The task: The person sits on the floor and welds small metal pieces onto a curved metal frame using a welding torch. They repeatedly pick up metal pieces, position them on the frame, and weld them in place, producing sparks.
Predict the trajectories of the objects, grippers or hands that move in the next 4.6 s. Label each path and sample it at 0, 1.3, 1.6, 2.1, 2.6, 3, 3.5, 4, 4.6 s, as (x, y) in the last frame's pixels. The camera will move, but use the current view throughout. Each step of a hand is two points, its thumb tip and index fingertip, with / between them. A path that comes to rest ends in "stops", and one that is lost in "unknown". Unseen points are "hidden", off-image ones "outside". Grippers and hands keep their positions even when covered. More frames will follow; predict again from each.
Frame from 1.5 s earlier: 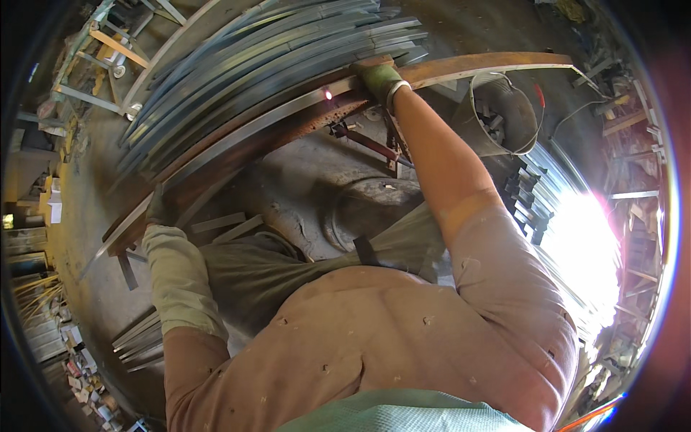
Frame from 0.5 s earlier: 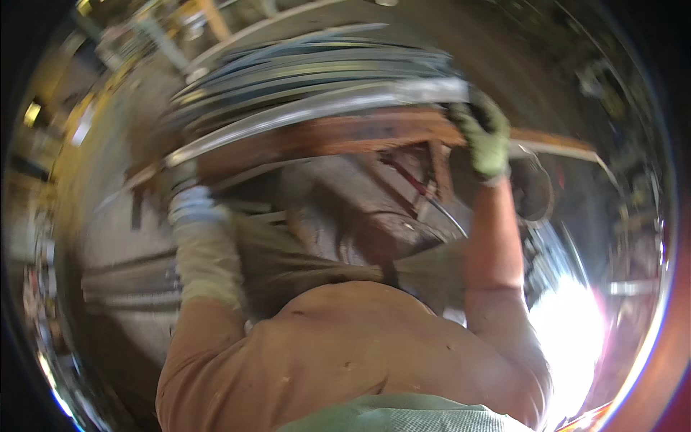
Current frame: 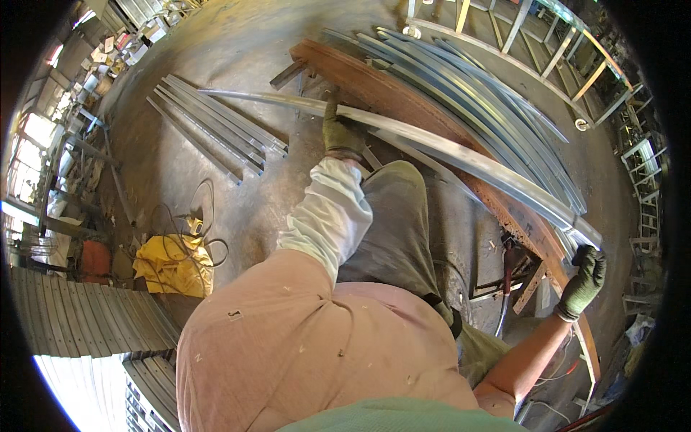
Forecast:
long square steel tube: (416, 135) (258, 134) (219, 117) (219, 117) hidden hidden hidden hidden hidden
left hand: (330, 96)/(343, 89) (346, 183)/(371, 181) (298, 167)/(314, 169) (338, 245)/(330, 256) (374, 178)/(367, 182) (425, 232)/(417, 230) (398, 202)/(387, 197) (385, 184)/(374, 177) (384, 177)/(375, 170)
right hand: (588, 254)/(583, 251) (346, 179)/(348, 191) (377, 188)/(375, 189) (457, 237)/(448, 232) (558, 341)/(554, 324) (421, 393)/(415, 390) (423, 407)/(420, 417) (429, 403)/(424, 408) (427, 390)/(425, 393)

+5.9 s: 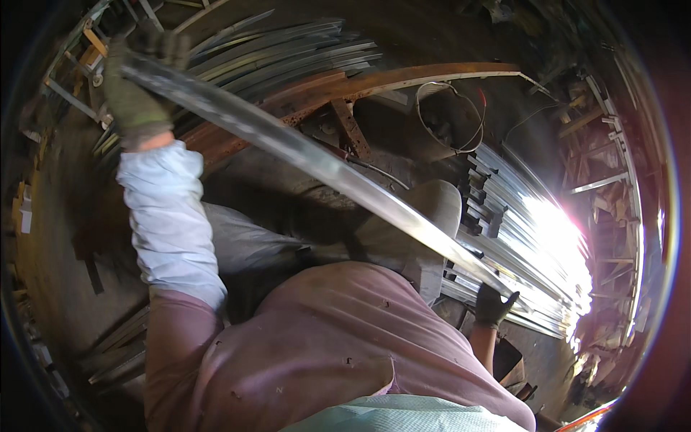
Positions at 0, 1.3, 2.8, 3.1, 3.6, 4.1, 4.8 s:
long square steel tube: (362, 190) (187, 185) (199, 137) (183, 149) (198, 134) (187, 144) (194, 139)
left hand: (119, 42)/(135, 32) (122, 204)/(129, 203) (204, 146)/(194, 118) (187, 155)/(177, 129) (212, 135)/(206, 107) (222, 136)/(214, 111) (232, 134)/(226, 107)
right hand: (518, 291)/(500, 270) (428, 111)/(407, 107) (281, 206)/(282, 194) (301, 206)/(296, 192) (455, 92)/(449, 87) (421, 143)/(424, 141) (440, 108)/(435, 102)

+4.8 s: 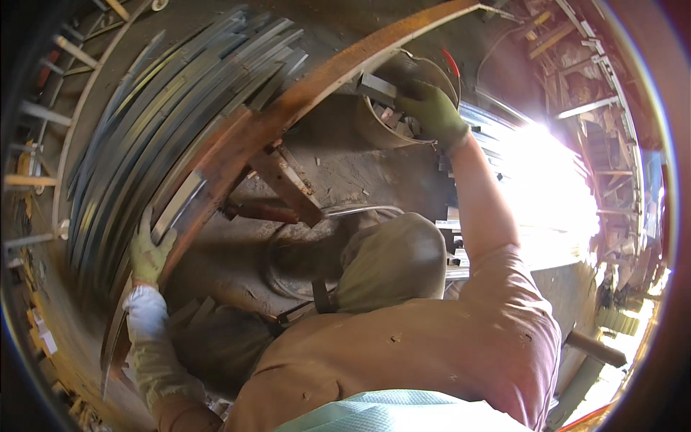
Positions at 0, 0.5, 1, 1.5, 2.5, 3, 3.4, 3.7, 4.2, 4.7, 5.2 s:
long square steel tube: (138, 262) (123, 297) (123, 297) (123, 297) (144, 271) (157, 265) stops
short square steel tube piece: (378, 89) (178, 308) (152, 303) (143, 258) (212, 166) (214, 155) (213, 159) (203, 169) (200, 174) stops
left hand: (169, 230)/(148, 203) (216, 293)/(163, 271) (171, 304)/(125, 283) (156, 264)/(134, 233) (168, 223)/(149, 202) (184, 228)/(157, 202) (184, 228)/(158, 203) (176, 235)/(155, 202) (185, 224)/(163, 192) (233, 233)/(209, 204) (233, 233)/(212, 203)
right hand: (398, 104)/(388, 94) (217, 258)/(180, 216) (181, 297)/(151, 261) (193, 273)/(162, 237) (241, 161)/(226, 137) (237, 153)/(245, 129) (233, 155)/(245, 137) (223, 162)/(233, 146) (220, 169)/(230, 147) (222, 168)/(230, 145) (233, 163)/(245, 146)

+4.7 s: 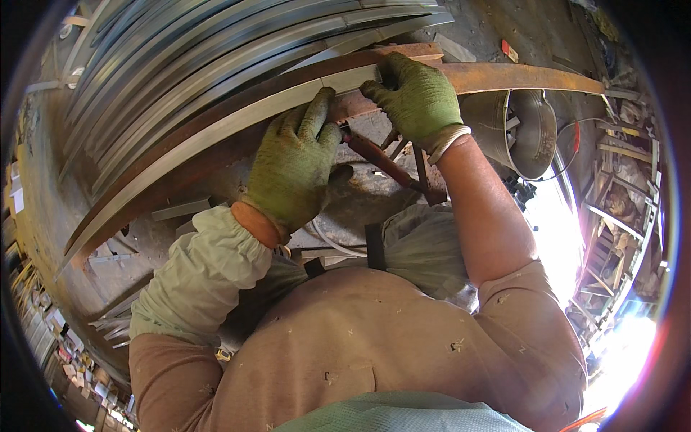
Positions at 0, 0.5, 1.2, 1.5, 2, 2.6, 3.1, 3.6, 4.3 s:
long square steel tube: (189, 147) (189, 147) (189, 147) (189, 147) (163, 161) (180, 132) stops
red-handled welding torch: (374, 153) (374, 153) (374, 153) (374, 153) (374, 153) (374, 153) (374, 153) (371, 138) (483, 188)
left hand: (343, 167)/(333, 118) (340, 165)/(334, 118) (346, 154)/(347, 121) (371, 138)/(373, 120) (380, 164)/(377, 140) (373, 149)/(363, 118) (349, 136)/(334, 103) (349, 131)/(328, 108) (346, 132)/(336, 101)
right hand: (367, 87)/(382, 67) (389, 93)/(402, 81) (363, 75)/(358, 45) (181, 171)/(158, 121) (158, 178)/(163, 147) (123, 170)/(138, 106) (475, 164)/(481, 136) (361, 153)/(368, 121) (486, 207)/(483, 180)

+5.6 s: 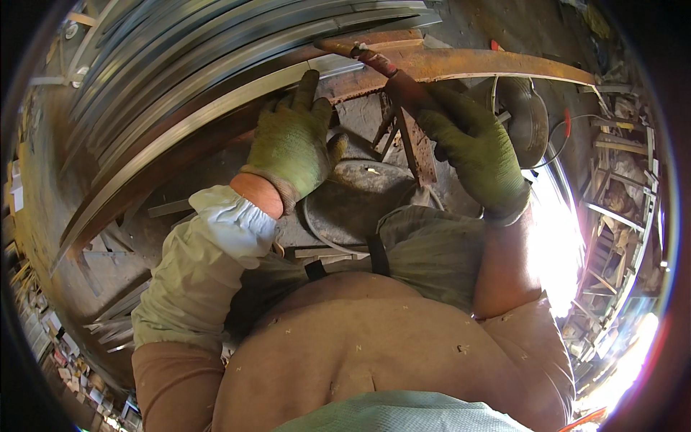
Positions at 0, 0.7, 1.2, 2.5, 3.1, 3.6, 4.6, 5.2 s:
red-handled welding torch: (408, 92) (395, 98) (394, 97) (392, 97) (403, 87) (428, 87) (432, 115) (432, 116)
left hand: (336, 140)/(322, 103) (334, 138)/(319, 105) (332, 137)/(317, 103) (331, 139)/(318, 107) (331, 137)/(319, 106) (329, 137)/(317, 103) (321, 133)/(315, 94) (240, 114)/(234, 65)
right hand: (425, 112)/(413, 94) (406, 118)/(404, 100) (405, 120)/(404, 100) (407, 123)/(402, 96) (412, 98)/(409, 92) (439, 103)/(431, 91) (441, 131)/(438, 120) (439, 131)/(438, 114)

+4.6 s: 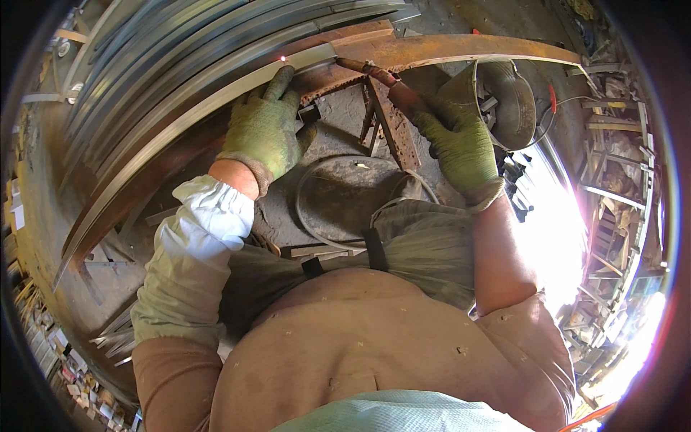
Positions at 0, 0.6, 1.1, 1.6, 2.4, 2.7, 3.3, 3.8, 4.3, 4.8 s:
red-handled welding torch: (407, 99) (407, 101) (408, 102) (409, 104) (372, 107) (370, 107) (370, 108) (398, 89) (375, 125) (363, 126)
left hand: (303, 127)/(294, 91) (225, 115)/(217, 70) (178, 137)/(172, 103) (178, 136)/(173, 102) (169, 137)/(162, 92) (161, 136)/(153, 92) (163, 136)/(153, 94) (160, 136)/(152, 93) (171, 141)/(166, 98) (175, 139)/(168, 100)
right hand: (415, 112)/(415, 104) (414, 113)/(414, 98) (417, 112)/(415, 106) (414, 113)/(417, 101) (383, 128)/(383, 104) (380, 128)/(381, 103) (383, 130)/(377, 103) (407, 101)/(402, 100) (384, 133)/(378, 146) (363, 139)/(370, 135)

